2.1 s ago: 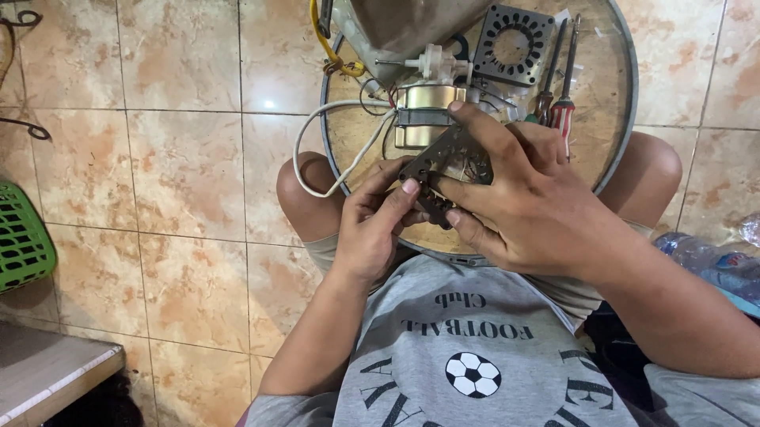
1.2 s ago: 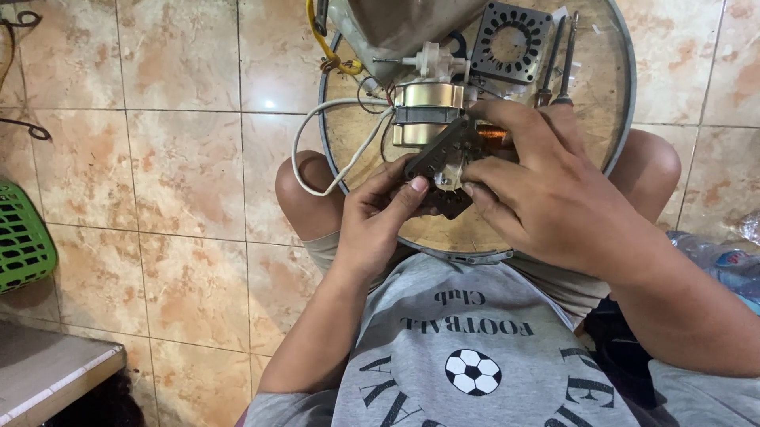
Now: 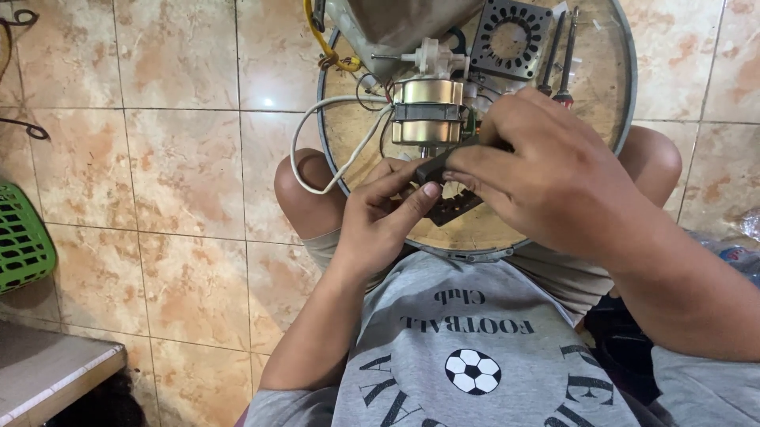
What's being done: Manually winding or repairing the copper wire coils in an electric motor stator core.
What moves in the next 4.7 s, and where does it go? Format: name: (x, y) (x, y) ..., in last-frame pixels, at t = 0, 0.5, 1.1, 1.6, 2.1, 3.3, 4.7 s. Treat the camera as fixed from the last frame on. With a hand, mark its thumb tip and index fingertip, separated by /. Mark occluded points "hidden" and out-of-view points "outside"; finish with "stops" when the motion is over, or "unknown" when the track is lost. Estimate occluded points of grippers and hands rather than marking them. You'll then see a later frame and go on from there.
dark square stator core: (454, 178) (435, 177) (455, 199) (455, 201) (457, 195) (445, 184) (440, 169)
left hand: (433, 194)/(436, 167) (430, 196)/(429, 161) (427, 207)/(433, 170) (438, 211)/(438, 173) (420, 209)/(426, 169) (415, 199)/(420, 163) (410, 186)/(414, 154)
right hand: (463, 169)/(460, 161) (462, 160)/(458, 155) (441, 159)/(444, 142) (437, 169)/(438, 151) (467, 167)/(465, 151) (475, 204)/(453, 187) (464, 188)/(462, 158)

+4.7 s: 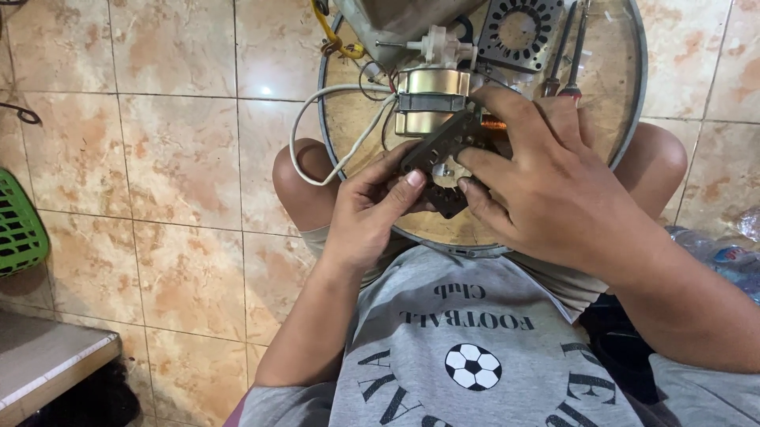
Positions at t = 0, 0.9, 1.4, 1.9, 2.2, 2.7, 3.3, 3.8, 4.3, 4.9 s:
dark square stator core: (448, 164) (460, 186) (454, 180) (447, 177) (449, 174) (449, 166) (456, 182) (469, 189) (459, 191) (449, 178)
left hand: (416, 181)/(420, 148) (428, 191)/(443, 162) (434, 196)/(435, 159) (421, 193)/(423, 154) (409, 182)/(417, 153) (419, 183)/(421, 148) (425, 189)/(434, 156) (432, 195)/(438, 163) (440, 205)/(438, 166) (425, 192)/(425, 155)
right hand: (473, 184)/(471, 153) (453, 170)/(457, 151) (460, 170)/(451, 162) (468, 207)/(441, 175) (458, 212)/(450, 182) (474, 181)/(473, 162) (448, 162)/(445, 154) (458, 169)/(455, 155) (457, 176)/(453, 159) (478, 189)/(450, 163)

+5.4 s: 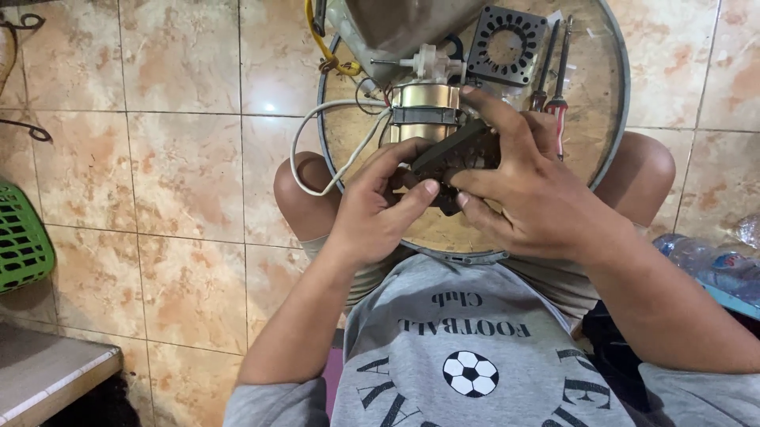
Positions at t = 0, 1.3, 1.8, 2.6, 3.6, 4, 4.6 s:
dark square stator core: (454, 165) (456, 157) (463, 192) (459, 187) (450, 162) (445, 169) (449, 169)
left hand: (430, 190)/(428, 147) (429, 191)/(424, 148) (435, 202)/(444, 160) (440, 206)/(436, 160) (425, 185)/(423, 145) (420, 192)/(420, 150) (414, 185)/(424, 151)
right hand: (467, 198)/(460, 185) (453, 199)/(459, 182) (462, 177)/(461, 156) (465, 182)/(457, 170) (476, 191)/(454, 174) (480, 177)/(456, 167) (458, 210)/(458, 191)

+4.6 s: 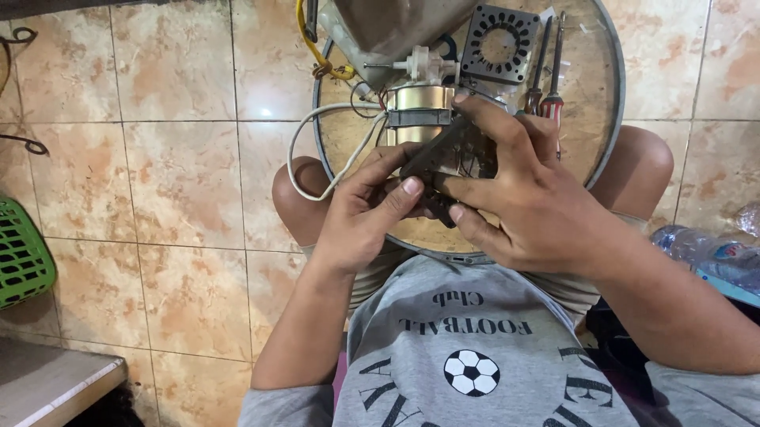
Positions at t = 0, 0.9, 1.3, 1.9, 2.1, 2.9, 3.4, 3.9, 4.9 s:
dark square stator core: (448, 170) (443, 158) (441, 162) (454, 181) (449, 167) (423, 163) (427, 161) (424, 166) (431, 167)
left hand: (413, 187)/(422, 152) (409, 176)/(416, 142) (412, 177)/(418, 143) (423, 185)/(434, 150) (424, 187)/(425, 145) (412, 183)/(400, 141) (413, 186)/(404, 142) stops
right hand: (458, 211)/(457, 192) (461, 197)/(459, 177) (452, 199)/(452, 180) (450, 159)/(455, 147) (442, 157)/(449, 144) (467, 183)/(464, 162) (473, 167)/(446, 153) (464, 188)/(431, 158) (441, 209)/(428, 170)

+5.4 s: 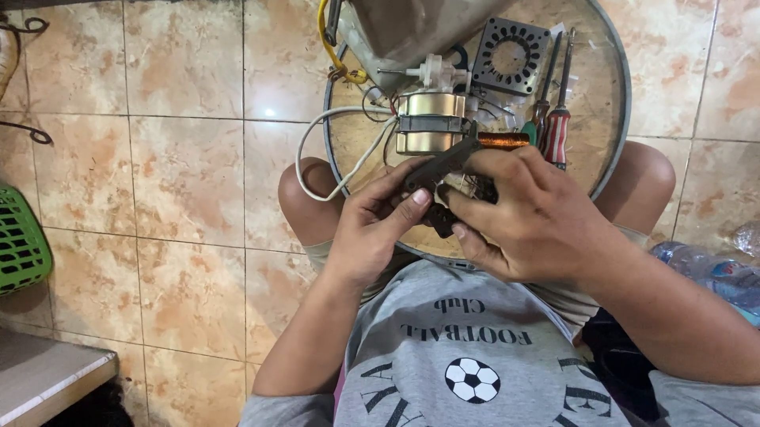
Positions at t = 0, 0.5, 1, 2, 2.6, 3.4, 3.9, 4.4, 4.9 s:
dark square stator core: (448, 184) (444, 175) (448, 171) (439, 184) (442, 180) (441, 171) (439, 169) (446, 158) (441, 177)
left hand: (423, 200)/(428, 164) (417, 193)/(420, 155) (427, 196)/(423, 153) (420, 203)/(419, 161) (414, 196)/(419, 161) (417, 191)/(415, 151) (415, 194)/(416, 150) (425, 193)/(415, 147) (412, 203)/(415, 157)
right hand: (458, 224)/(452, 193) (470, 211)/(459, 182) (461, 213)/(451, 196) (479, 190)/(454, 182) (447, 230)/(445, 186) (474, 203)/(463, 176) (469, 209)/(447, 186) (463, 219)/(448, 197) (472, 209)/(448, 183)

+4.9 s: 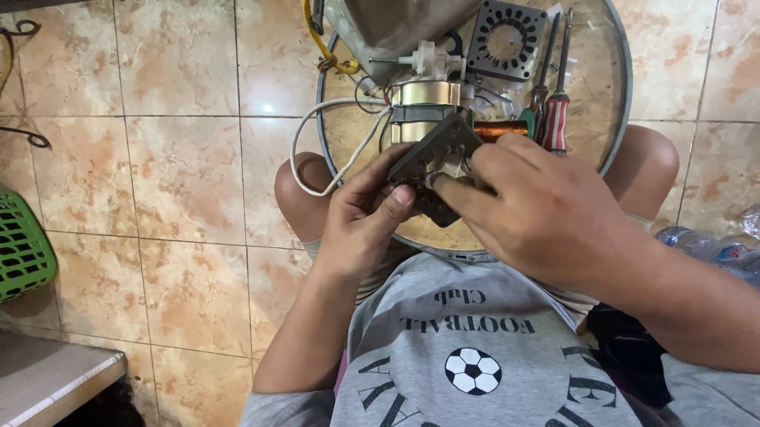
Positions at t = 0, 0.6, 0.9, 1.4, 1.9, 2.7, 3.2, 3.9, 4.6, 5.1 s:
dark square stator core: (436, 168) (440, 179) (438, 188) (442, 180) (441, 164) (453, 186) (453, 184) (434, 168) (435, 172) (437, 165)
left hand: (406, 196)/(409, 149) (403, 195)/(413, 156) (405, 196)/(415, 156) (409, 196)/(415, 154) (424, 189)/(419, 145) (420, 196)/(427, 156) (435, 205)/(430, 159) (414, 195)/(408, 150) (409, 198)/(406, 154) (410, 192)/(411, 152)
right hand: (467, 200)/(442, 174) (457, 235)/(442, 177) (455, 237)/(449, 183) (454, 223)/(463, 170) (474, 200)/(464, 185) (450, 157)/(450, 142) (461, 160)/(461, 149) (480, 198)/(449, 181) (446, 208)/(427, 170) (446, 199)/(445, 181)

